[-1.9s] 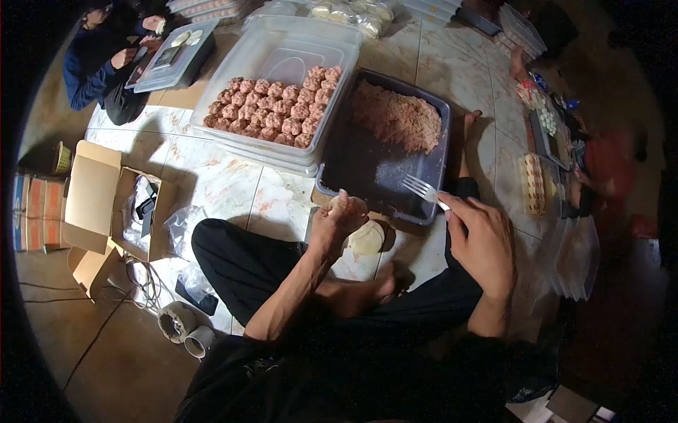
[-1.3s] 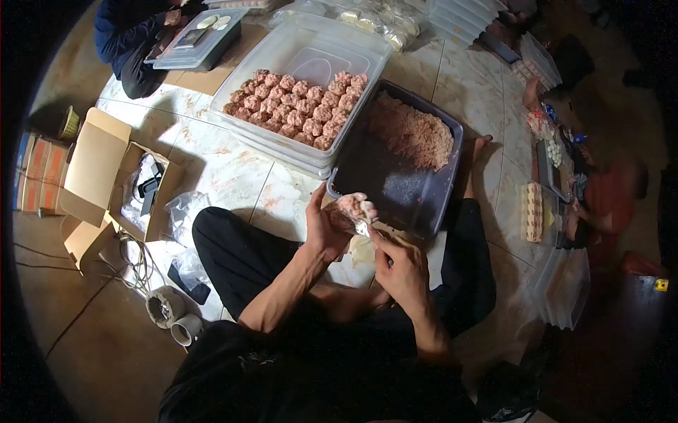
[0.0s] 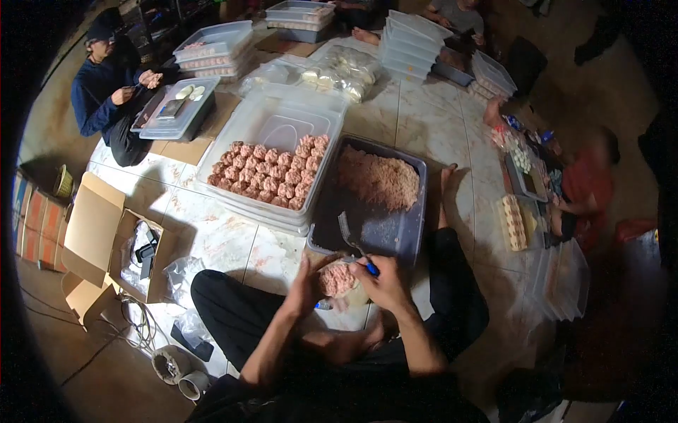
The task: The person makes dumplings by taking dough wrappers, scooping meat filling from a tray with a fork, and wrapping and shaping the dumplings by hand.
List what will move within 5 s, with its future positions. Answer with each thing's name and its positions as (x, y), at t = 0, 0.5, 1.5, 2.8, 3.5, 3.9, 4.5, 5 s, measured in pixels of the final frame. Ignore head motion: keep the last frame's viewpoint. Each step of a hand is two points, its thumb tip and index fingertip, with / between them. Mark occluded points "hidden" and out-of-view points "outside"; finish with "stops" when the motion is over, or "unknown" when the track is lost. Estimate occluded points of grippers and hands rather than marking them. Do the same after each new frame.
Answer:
metal fork with blue handle: (355, 245) (357, 274) (382, 257) (381, 233) (347, 262) (379, 240) (379, 257) (347, 288)
meat dumpling in wrapper: (337, 279) (324, 259) (316, 255) (304, 251) (311, 255) (298, 262) (261, 280) (309, 273)
left hand: (298, 247)/(339, 253) (342, 266)/(331, 250) (343, 268)/(331, 251) (335, 258)/(323, 255) (333, 260)/(321, 252) (328, 264)/(313, 262) (286, 266)/(270, 283) (316, 278)/(315, 267)
right hand: (352, 266)/(359, 270) (360, 279)/(355, 275) (387, 274)/(382, 268) (388, 238)/(392, 240) (360, 265)/(362, 267) (379, 261)/(376, 259) (378, 256)/(386, 256) (349, 302)/(354, 295)

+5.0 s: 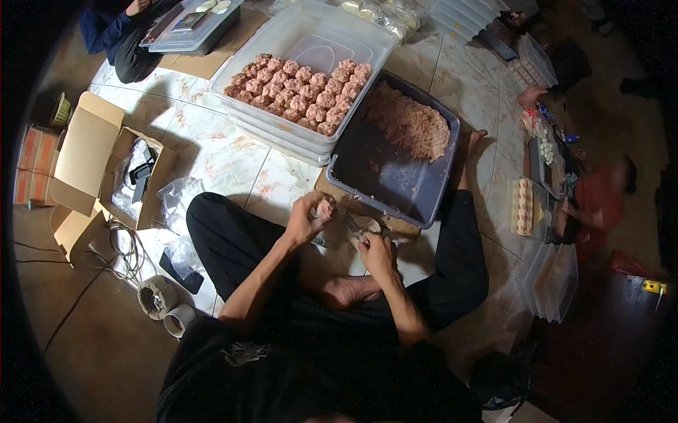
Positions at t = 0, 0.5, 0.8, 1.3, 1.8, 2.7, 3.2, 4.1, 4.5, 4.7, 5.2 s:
metal fork with blue handle: (357, 231) (365, 229) (398, 234) (379, 225) (388, 143) (409, 132) (393, 198) (381, 144) (352, 200) (353, 198) (367, 166)
meat dumpling in wrapper: hidden hidden (351, 227) (332, 214) (313, 214) (303, 216) (349, 181) (293, 190) (315, 187) (309, 189) (308, 187)
stack of round dough wrappers: (367, 228) (367, 228) (374, 217) (363, 230) stops
left hand: (329, 215)/(330, 203) (324, 197)/(357, 223) (365, 217)/(370, 219) (321, 209)/(330, 196) (314, 204)/(322, 202) (291, 203)/(305, 200) (359, 182)/(359, 176) (277, 171)/(304, 171) (281, 170)/(327, 170) (279, 173)/(320, 177) (283, 171)/(310, 170)
right hand: (356, 245)/(362, 239) (366, 240)/(372, 235) (387, 226)/(384, 223) (382, 237)/(389, 230) (389, 152)/(392, 147) (400, 146)/(401, 146) (405, 209)/(402, 199) (387, 154)/(388, 150) (364, 211)/(365, 209) (359, 209)/(360, 207) (375, 130)/(377, 129)

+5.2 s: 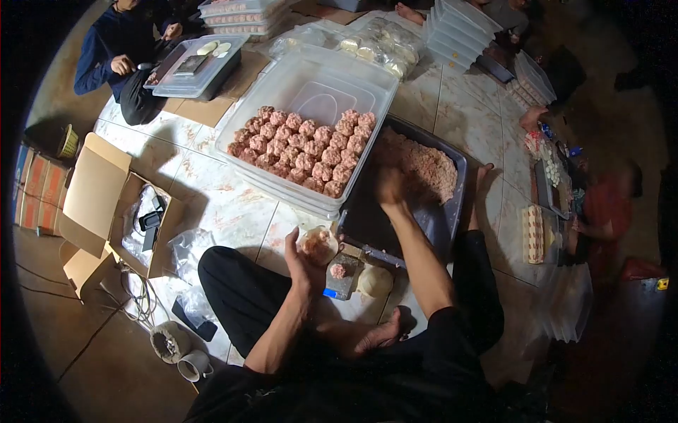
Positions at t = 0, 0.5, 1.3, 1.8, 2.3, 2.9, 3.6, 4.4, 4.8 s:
metal fork with blue handle: (376, 225) (386, 196) (352, 264) (353, 266) (388, 252) (369, 278) (404, 258) (402, 279) (399, 304)
meat dumpling in wrapper: (318, 245) (309, 246) (332, 251) (331, 253) (348, 273) (351, 285) (353, 251) (356, 253) (361, 287)
left hand: (292, 230)/(319, 227) (284, 228)/(317, 226) (296, 230)/(341, 233) (288, 233)/(333, 237) (323, 242)/(354, 257) (342, 266)/(343, 263) (368, 265)/(355, 237) (396, 282)/(377, 244) (383, 296)/(375, 268)
right hand: (382, 177)/(384, 175) (396, 199)/(394, 195) (360, 276)/(362, 273) (364, 278)/(364, 277) (378, 268)/(383, 261) (362, 293)/(362, 287) (402, 273)/(400, 266) (418, 291)/(417, 288) (392, 301)/(389, 299)

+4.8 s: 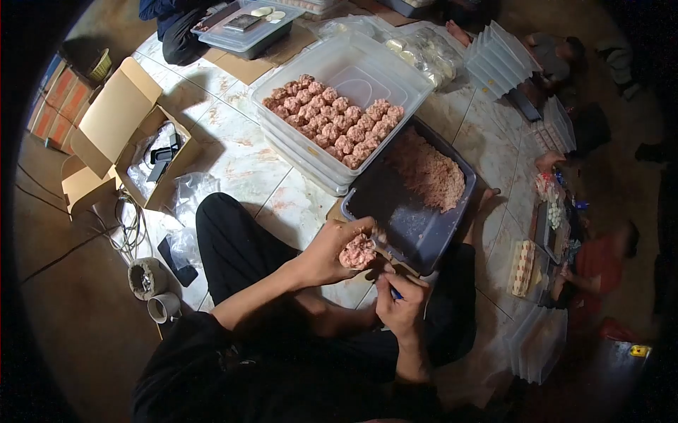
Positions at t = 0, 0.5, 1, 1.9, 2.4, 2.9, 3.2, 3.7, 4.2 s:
metal fork with blue handle: (389, 279) (409, 253) (370, 259) (446, 192) (385, 265) (395, 278) (427, 262) (427, 219) (411, 226)
meat dumpling in wrapper: (358, 252) (361, 230) (359, 238) (305, 208) (349, 251) (357, 253) (356, 252) (305, 220) (302, 246)
left hand: (376, 266)/(375, 236) (386, 259)/(360, 240) (378, 259)/(368, 244) (329, 216)/(321, 207) (352, 263)/(342, 255) (364, 270)/(354, 257) (366, 267)/(357, 252) (334, 224)/(317, 227) (333, 246)/(307, 254)
right hand: (383, 275)/(380, 272) (413, 272)/(411, 267) (381, 273)/(387, 270) (443, 195)/(451, 196) (389, 272)/(391, 264) (397, 283)/(400, 274) (431, 268)/(435, 261) (421, 229)/(423, 225) (362, 240)/(362, 233)

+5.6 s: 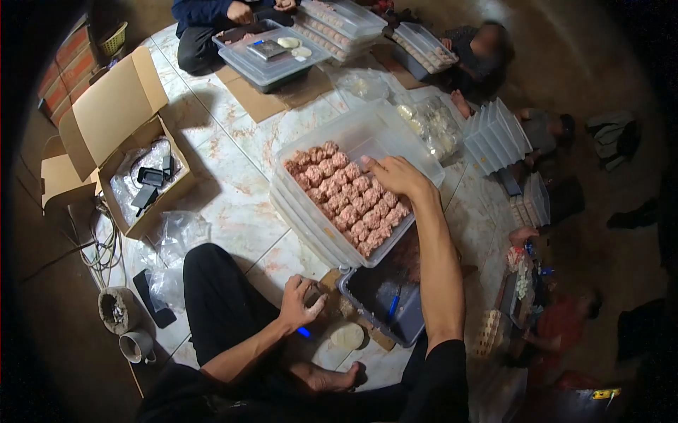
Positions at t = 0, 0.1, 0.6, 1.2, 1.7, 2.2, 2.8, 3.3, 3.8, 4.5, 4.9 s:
metal fork with blue handle: (396, 299) (396, 299) (396, 299) (396, 299) (396, 299) (396, 299) (396, 299) (396, 299) (397, 306) (403, 269) (415, 264)
meat dumpling in wrapper: (369, 169) (372, 179) (379, 185) stops
meat dumpling in wrapper: (311, 296) (307, 291) (344, 249) (398, 184) (378, 171) (379, 180) (387, 176) stops
meat dumpling in wrapper: hidden hidden hidden hidden hidden hidden hidden (355, 339) (340, 324) (330, 315) (325, 315)
left hand: (324, 298)/(315, 286) (319, 291)/(311, 286) (296, 272)/(294, 275) (298, 272)/(299, 280) (298, 274)/(297, 283) (295, 276)/(293, 283) (300, 286)/(298, 288) (311, 286)/(308, 294) (344, 314)/(345, 317) (330, 302)/(341, 308) (324, 302)/(334, 306)
right hand: (363, 160)/(378, 173) (364, 181)/(378, 183) (310, 338)/(312, 318) (402, 191)/(399, 178) (383, 159)/(387, 167) (418, 219)/(422, 208) (342, 345)/(348, 344) (361, 348)/(361, 346) (401, 315)/(403, 311) (407, 278)/(403, 278) (418, 275)/(415, 275)

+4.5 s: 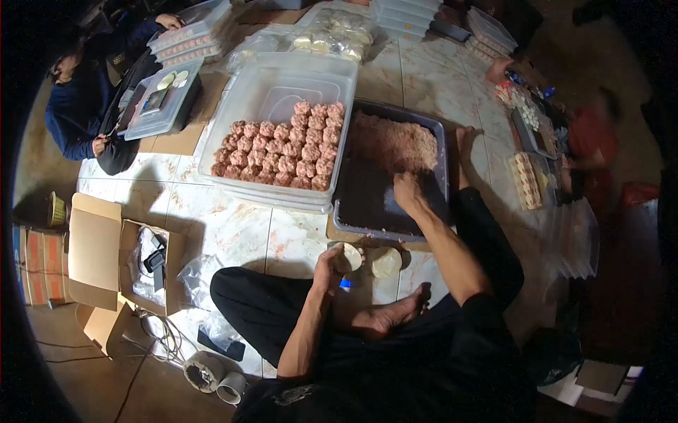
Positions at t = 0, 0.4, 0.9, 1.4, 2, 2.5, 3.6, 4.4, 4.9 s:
metal fork with blue handle: (400, 169) (408, 157) (375, 188) (376, 243) (361, 256) (389, 229) (395, 246) (411, 257) (414, 243)
meat dumpling in wrapper: (346, 257) (344, 259) (334, 254) (355, 238) (335, 257) (343, 263) (347, 243) (336, 263) (355, 265)
left hand: (338, 246)/(353, 244) (335, 248)/(348, 246) (319, 246)/(333, 241) (367, 232)/(365, 232) (303, 239)/(341, 244) (317, 237)/(350, 251) (387, 264)/(359, 237) (370, 272)/(353, 254) (380, 276)/(355, 256)
right hand: (401, 176)/(400, 178) (408, 167)/(407, 168) (388, 194)/(387, 191) (395, 256)/(390, 251) (378, 267)/(374, 261) (382, 255)/(386, 249) (405, 266)/(404, 265) (407, 272)/(405, 274) (418, 260)/(413, 259)

